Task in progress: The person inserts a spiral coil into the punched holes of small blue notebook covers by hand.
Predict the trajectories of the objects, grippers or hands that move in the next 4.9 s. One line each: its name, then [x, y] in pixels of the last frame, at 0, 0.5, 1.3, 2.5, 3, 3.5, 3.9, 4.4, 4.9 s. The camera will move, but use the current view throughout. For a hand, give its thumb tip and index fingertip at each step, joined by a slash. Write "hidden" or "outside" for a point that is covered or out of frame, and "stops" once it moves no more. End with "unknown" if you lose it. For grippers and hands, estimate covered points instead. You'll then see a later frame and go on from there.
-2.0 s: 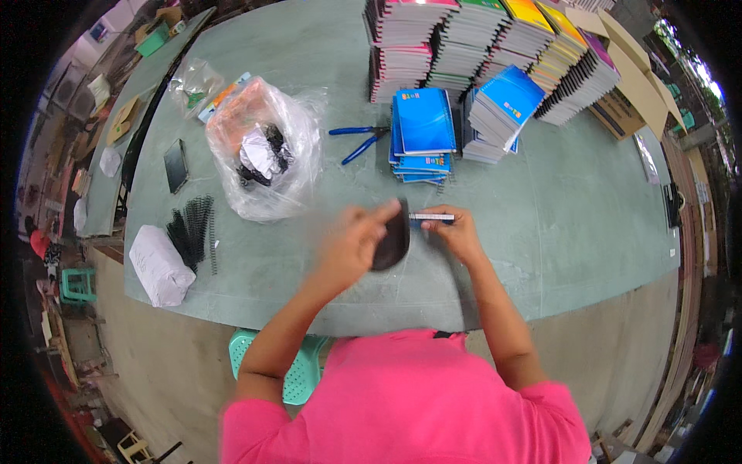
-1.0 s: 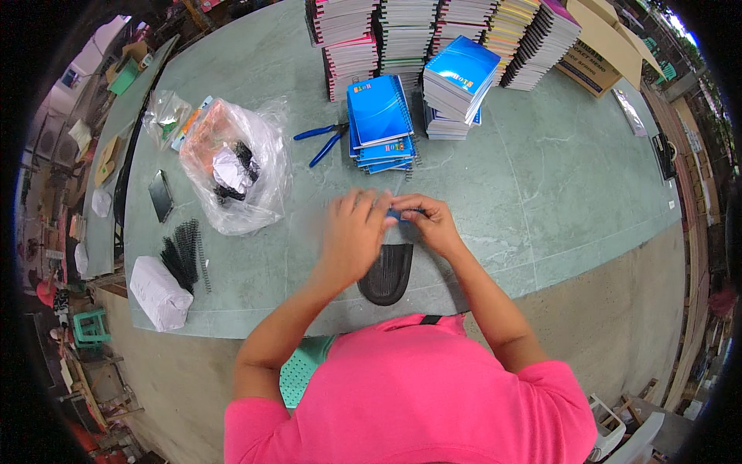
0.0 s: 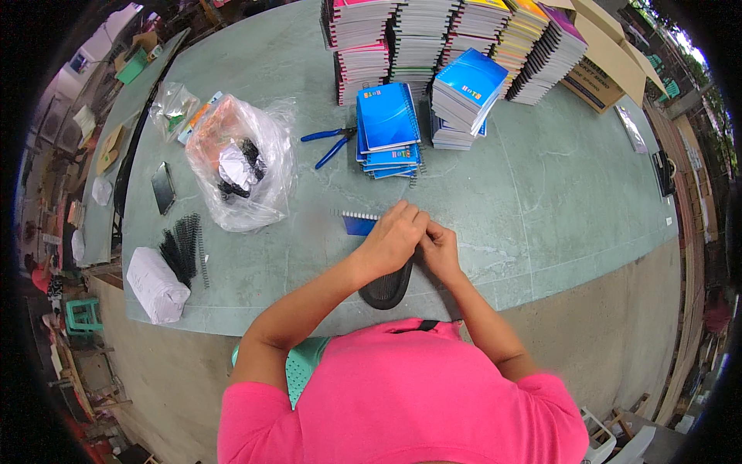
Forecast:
small blue notebook: [373, 224] [367, 229] [388, 110] [381, 114] stops
small blue notebook: [472, 75] [472, 75] [472, 75] [375, 225] [384, 222] [379, 215] [376, 217] [370, 223] [367, 213]
black spiral coil: [373, 216] [364, 221] [360, 116] [353, 120] stops
black spiral coil: [204, 256] [204, 256] [204, 256] [204, 256] [204, 256] [252, 250] [308, 243] [305, 248] [309, 243]
left hand: [418, 233]/[419, 226] [406, 230]/[405, 219] outside [370, 236]/[365, 227] [214, 272]/[207, 270] [221, 250]/[217, 235] [330, 232]/[327, 227] [341, 235]/[335, 224] [342, 237]/[334, 225]
right hand: [415, 232]/[411, 230] [406, 229]/[400, 222] [378, 156]/[380, 137] [386, 227]/[387, 214] [360, 233]/[358, 226] [349, 223]/[347, 215] [350, 222]/[344, 217] [339, 279]/[321, 264] outside

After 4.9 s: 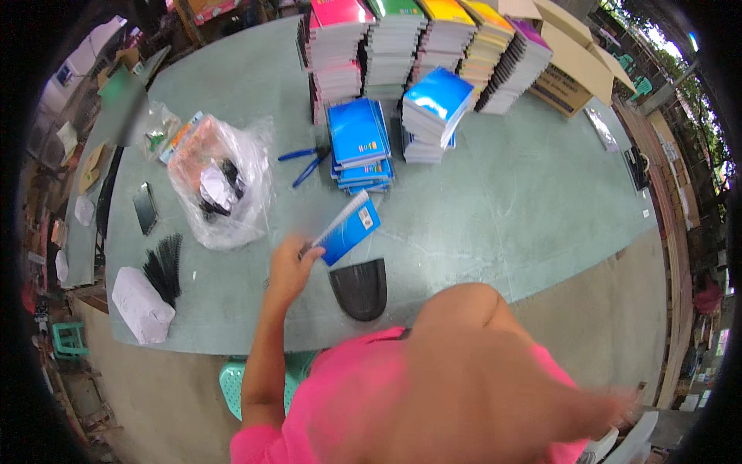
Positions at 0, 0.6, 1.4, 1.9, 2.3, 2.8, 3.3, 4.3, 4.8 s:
black rubber pad: [359, 289] [359, 289] [364, 294] [316, 248] [317, 235] [329, 240] [279, 214] [361, 247] [374, 262]
small blue notebook: [347, 229] [362, 225] [357, 230] [361, 225] [362, 226] [365, 227] [372, 209] [376, 230] [369, 234]
black spiral coil: [292, 258] [301, 241] [300, 263] [298, 226] [309, 223] [323, 220] [335, 204] [350, 217] [355, 227]
left hand: [324, 252]/[316, 240] [309, 244]/[301, 239] [350, 284]/[337, 266] [310, 245]/[312, 218] [316, 244]/[321, 218] [323, 241]/[327, 215] [270, 227]/[253, 200] [354, 238]/[361, 215] [367, 245]/[371, 224]
right hand: [405, 462]/[346, 457] [329, 238]/[334, 228] [358, 229]/[356, 217] [369, 218]/[367, 211] [374, 220]/[372, 213] [378, 215]/[379, 210] [389, 214]/[386, 204] [393, 235]/[392, 227] [389, 236]/[384, 227]

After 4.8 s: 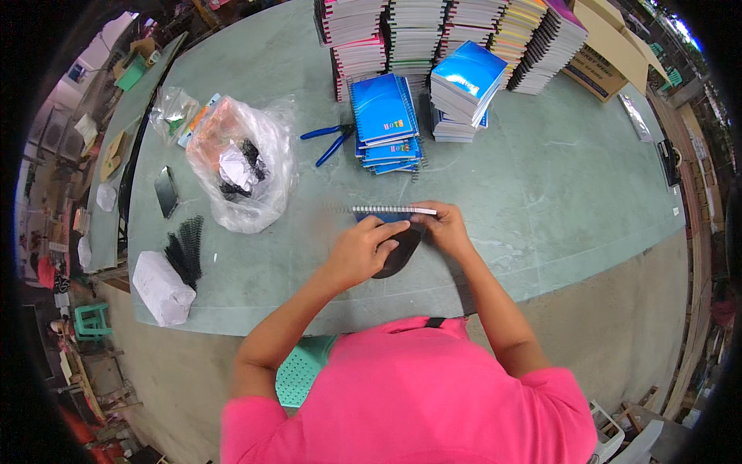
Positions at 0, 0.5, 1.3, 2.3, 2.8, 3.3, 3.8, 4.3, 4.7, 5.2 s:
black rubber pad: [397, 248] [391, 282] stops
small blue notebook: [393, 216] [394, 219] [400, 215] [400, 189] [384, 105] stops
small blue notebook: [470, 70] [470, 70] [470, 70] [470, 70] [471, 68] [476, 66] [382, 231] [376, 230] [380, 218] [376, 217]
black spiral coil: [378, 209] [377, 217] [393, 213] [397, 172] [410, 100] [404, 97] stops
left hand: [390, 229]/[395, 207] [405, 247]/[399, 221] [408, 217]/[405, 206] [366, 183]/[353, 147] [397, 144]/[388, 114] [411, 164]/[401, 129] [365, 244]/[362, 231] [206, 259]/[201, 264] [200, 258]/[195, 262] [192, 262]/[187, 263]
right hand: [414, 218]/[409, 209] [407, 218]/[402, 208] [415, 217]/[412, 209] [428, 192]/[424, 190] [462, 88]/[468, 63] [476, 91]/[476, 78] [381, 238]/[377, 229] [375, 230]/[370, 225] [381, 216]/[375, 210] [374, 216]/[372, 211]

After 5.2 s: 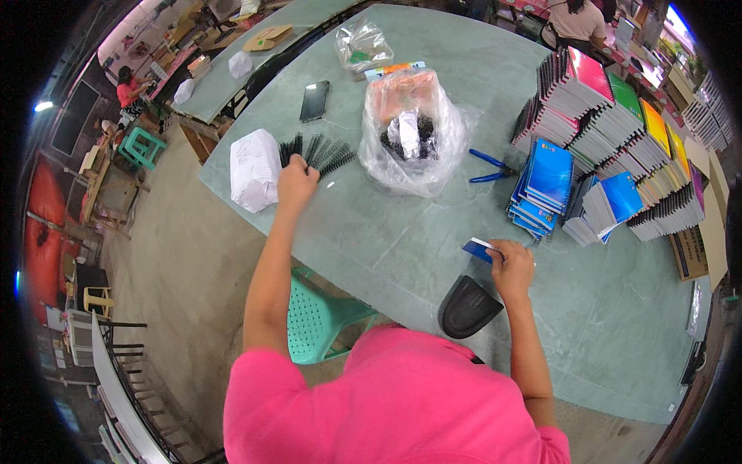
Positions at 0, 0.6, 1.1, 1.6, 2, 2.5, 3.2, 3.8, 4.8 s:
black rubber pad: [468, 307] [468, 307] [468, 307] [468, 307] [468, 307] [468, 307] [468, 307] [478, 218] [513, 230]
small blue notebook: [490, 253] [497, 253] [496, 261] [498, 260] [500, 262] [499, 261] [505, 260] stops
black spiral coil: [311, 157] [447, 237] [434, 241] [428, 252] [433, 256] [443, 234] [451, 217] [489, 229] [521, 248]
left hand: [310, 169]/[303, 167] [463, 243]/[460, 234] [456, 251]/[455, 237] [460, 246]/[454, 251] [466, 258]/[466, 248] [454, 250]/[446, 246] [470, 258]/[467, 239] [472, 234]/[486, 215] [501, 223]/[516, 202]
right hand: [492, 251]/[493, 246] [486, 246]/[487, 238] [487, 255]/[484, 248] [483, 255]/[478, 246] [485, 259]/[480, 248] [477, 244]/[483, 236] [479, 251]/[485, 238] [517, 260]/[519, 254] [512, 268]/[513, 259]

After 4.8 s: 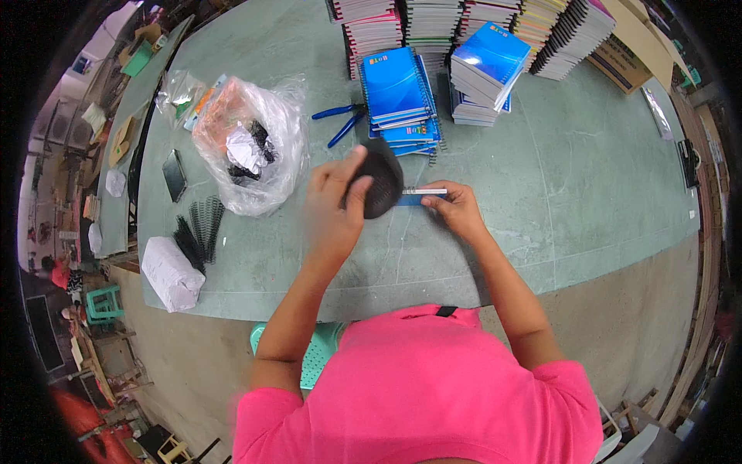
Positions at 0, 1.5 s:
black rubber pad: [376, 181] [399, 250]
left hand: [363, 180]/[360, 150] [409, 202]/[410, 176]

